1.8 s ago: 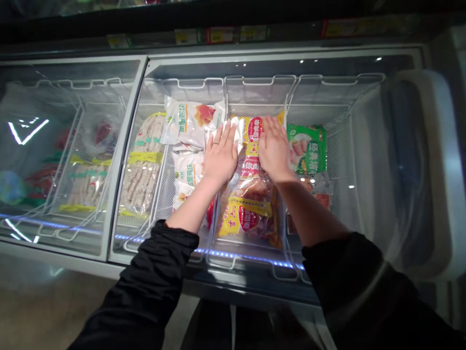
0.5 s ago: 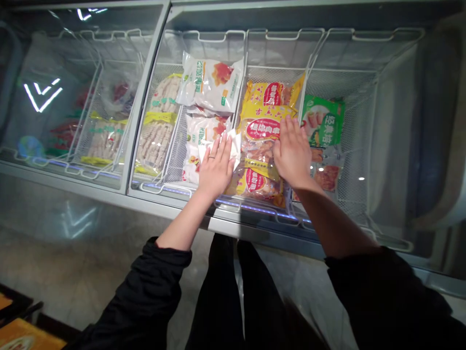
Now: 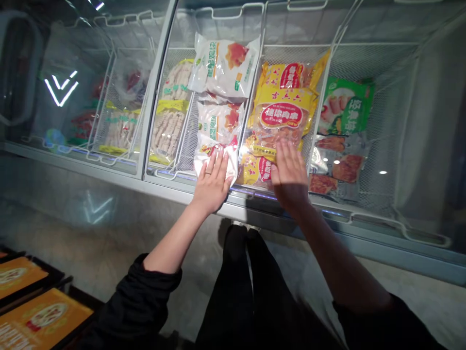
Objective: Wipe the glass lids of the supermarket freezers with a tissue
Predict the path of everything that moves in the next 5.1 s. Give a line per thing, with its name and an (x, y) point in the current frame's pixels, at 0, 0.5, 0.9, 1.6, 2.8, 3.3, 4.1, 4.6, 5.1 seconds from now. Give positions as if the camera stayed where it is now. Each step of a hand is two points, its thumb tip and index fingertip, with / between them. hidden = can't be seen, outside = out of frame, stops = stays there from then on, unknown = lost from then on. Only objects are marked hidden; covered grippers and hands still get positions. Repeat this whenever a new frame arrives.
white tissue: (217, 166) (225, 169) (251, 170) (275, 174) (317, 164) (309, 167) (304, 172) (297, 168) (297, 163)
left hand: (231, 177)/(230, 155) (237, 181)/(238, 159) (254, 180)/(261, 154) (253, 173)/(250, 146) (256, 173)/(255, 152) (256, 173)/(254, 152) (261, 176)/(264, 156) stops
right hand: (273, 167)/(276, 139) (279, 171)/(286, 143) (278, 184)/(286, 154) (261, 187)/(257, 166) (292, 175)/(295, 152) (286, 177)/(288, 152) (287, 180)/(286, 156) (283, 172)/(282, 151) (281, 166)/(283, 144)

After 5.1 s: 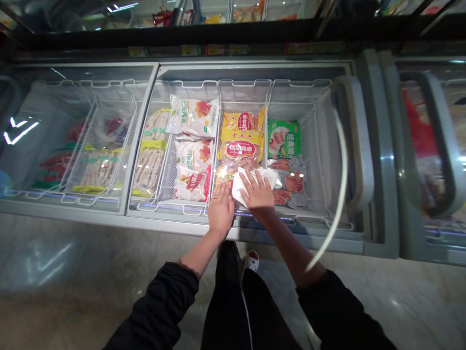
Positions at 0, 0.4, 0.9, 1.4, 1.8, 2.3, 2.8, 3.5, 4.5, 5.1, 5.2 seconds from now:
white tissue: (253, 185) (258, 178) (260, 167) (264, 148) (257, 133) (254, 133) (248, 128) (264, 119) (251, 103) (256, 103) (257, 107)
left hand: (227, 198)/(230, 182) (224, 165)/(228, 150) (227, 154)/(228, 138) (225, 155)/(227, 141) (225, 156)/(227, 142) (225, 157)/(227, 142) (223, 140)/(225, 127) (224, 126)/(226, 115) (224, 127)/(226, 115) (229, 104)/(231, 94) (230, 104)/(231, 93)
right hand: (243, 189)/(241, 172) (246, 181)/(247, 164) (247, 171)/(250, 154) (251, 152)/(253, 137) (245, 139)/(246, 125) (242, 139)/(241, 124) (240, 135)/(237, 121) (250, 125)/(251, 111) (240, 109)/(239, 95) (245, 108)/(246, 94) (245, 112)/(246, 97)

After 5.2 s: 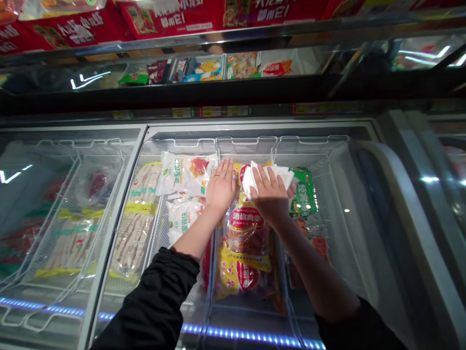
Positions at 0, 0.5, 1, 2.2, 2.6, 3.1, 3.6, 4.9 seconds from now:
white tissue: (266, 180) (265, 168) (259, 164) (249, 153) (259, 170) (275, 178) (292, 167) (285, 161)
left hand: (231, 176)/(232, 160) (231, 175)/(230, 160) (230, 175)/(230, 160) (228, 176)/(231, 162) (230, 179)/(233, 161) (236, 176)/(241, 160) (253, 167)/(254, 152) (256, 168)/(258, 152)
right hand: (251, 185)/(251, 166) (250, 174)/(249, 156) (246, 168)/(244, 151) (238, 156)/(235, 143) (250, 172)/(248, 154) (262, 181)/(262, 162) (277, 169)/(278, 152) (275, 165)/(271, 149)

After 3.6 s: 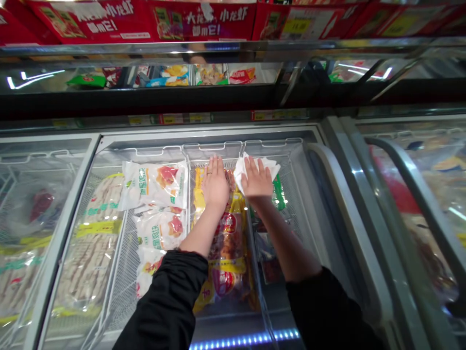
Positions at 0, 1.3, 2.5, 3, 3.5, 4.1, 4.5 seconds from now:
white tissue: (256, 172) (249, 166) (273, 198) (271, 207) (269, 226) (241, 261) (265, 268)
left hand: (219, 175)/(220, 159) (222, 176)/(224, 159) (222, 197)/(226, 178) (221, 218)/(222, 198) (220, 218)/(220, 197) (220, 215)/(226, 196) (220, 263)/(219, 238)
right hand: (242, 175)/(242, 158) (240, 171)/(237, 155) (254, 201)/(258, 179) (253, 213)/(252, 190) (250, 233)/(245, 211) (231, 266)/(225, 240) (246, 271)/(246, 244)

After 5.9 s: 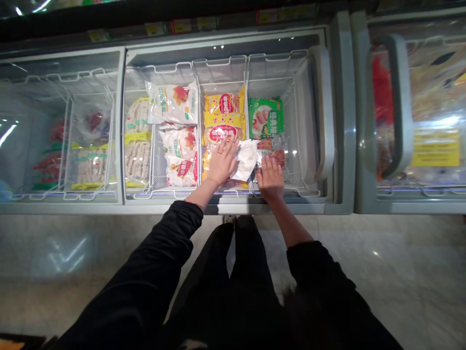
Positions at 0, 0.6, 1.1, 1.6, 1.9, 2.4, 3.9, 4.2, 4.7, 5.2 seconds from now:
white tissue: (241, 159) (235, 179) (218, 180) (221, 178) (238, 178) (252, 177) (260, 168) (259, 178) (259, 171) (256, 170)
left hand: (236, 158)/(238, 143) (251, 191)/(252, 171) (235, 188)/(233, 171) (239, 184)/(233, 168) (256, 189)/(251, 172) (271, 181)/(264, 165) (277, 178)/(278, 162) (272, 191)/(280, 179) (270, 185)/(278, 173) (266, 181)/(274, 168)
right hand: (259, 173)/(262, 159) (259, 173)/(262, 158) (259, 179)/(261, 164) (268, 177)/(276, 164) (276, 183)/(275, 168) (292, 185)/(290, 169) (293, 185)/(291, 167) (294, 186)/(293, 167) (292, 185)/(292, 168) (288, 186)/(286, 169)

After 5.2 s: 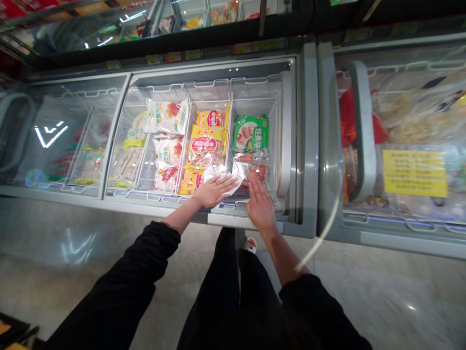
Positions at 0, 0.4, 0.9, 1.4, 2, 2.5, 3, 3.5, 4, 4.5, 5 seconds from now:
white tissue: (223, 181) (226, 177) (224, 168) (223, 163) (224, 153) (221, 146) (222, 133) (225, 131) (225, 117) (230, 112) (233, 96)
left hand: (229, 193)/(238, 181) (233, 190)/(242, 177) (233, 180)/(241, 166) (233, 170)/(241, 157) (234, 161)/(241, 148) (231, 155)/(239, 142) (232, 139)/(239, 125) (236, 138)/(241, 122) (238, 121)/(243, 110) (243, 117)/(247, 104) (243, 101)/(248, 91)
right hand: (251, 200)/(249, 182) (251, 200)/(250, 183) (249, 161)/(248, 146) (247, 160)/(248, 146) (247, 160)/(247, 143) (246, 161)/(247, 141) (247, 120)/(247, 104) (247, 120)/(247, 109) (250, 118)/(246, 108) (250, 107)/(248, 95) (252, 100)/(253, 89)

